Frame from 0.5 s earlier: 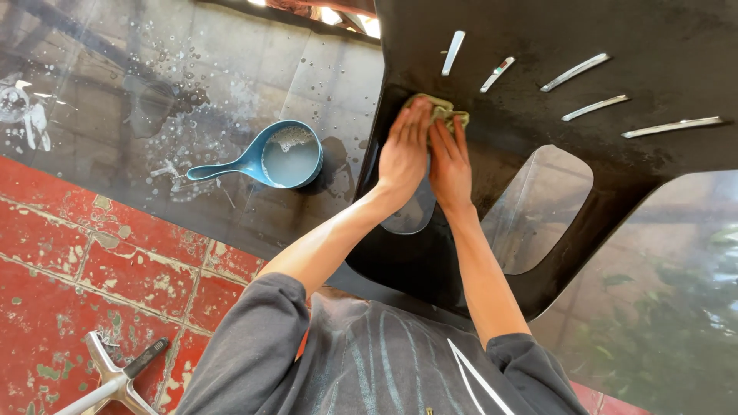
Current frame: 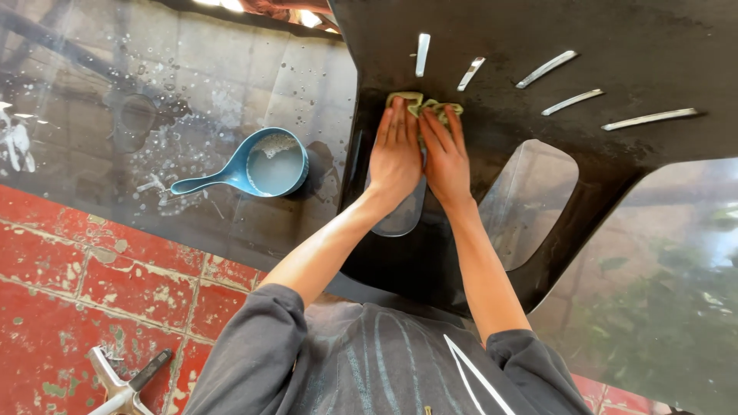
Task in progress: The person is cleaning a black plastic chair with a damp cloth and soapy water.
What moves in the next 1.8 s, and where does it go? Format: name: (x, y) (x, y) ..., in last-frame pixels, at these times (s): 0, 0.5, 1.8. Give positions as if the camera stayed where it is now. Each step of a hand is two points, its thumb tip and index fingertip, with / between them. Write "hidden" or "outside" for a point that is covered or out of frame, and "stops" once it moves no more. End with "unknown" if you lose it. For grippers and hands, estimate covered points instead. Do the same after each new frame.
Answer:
yellow-green cloth: (423, 108) (432, 111) (506, 140)
left hand: (413, 142)/(406, 108) (426, 144)/(414, 112) (503, 165)/(509, 126)
right hand: (430, 141)/(422, 118) (436, 140)/(436, 121) (512, 162)/(522, 145)

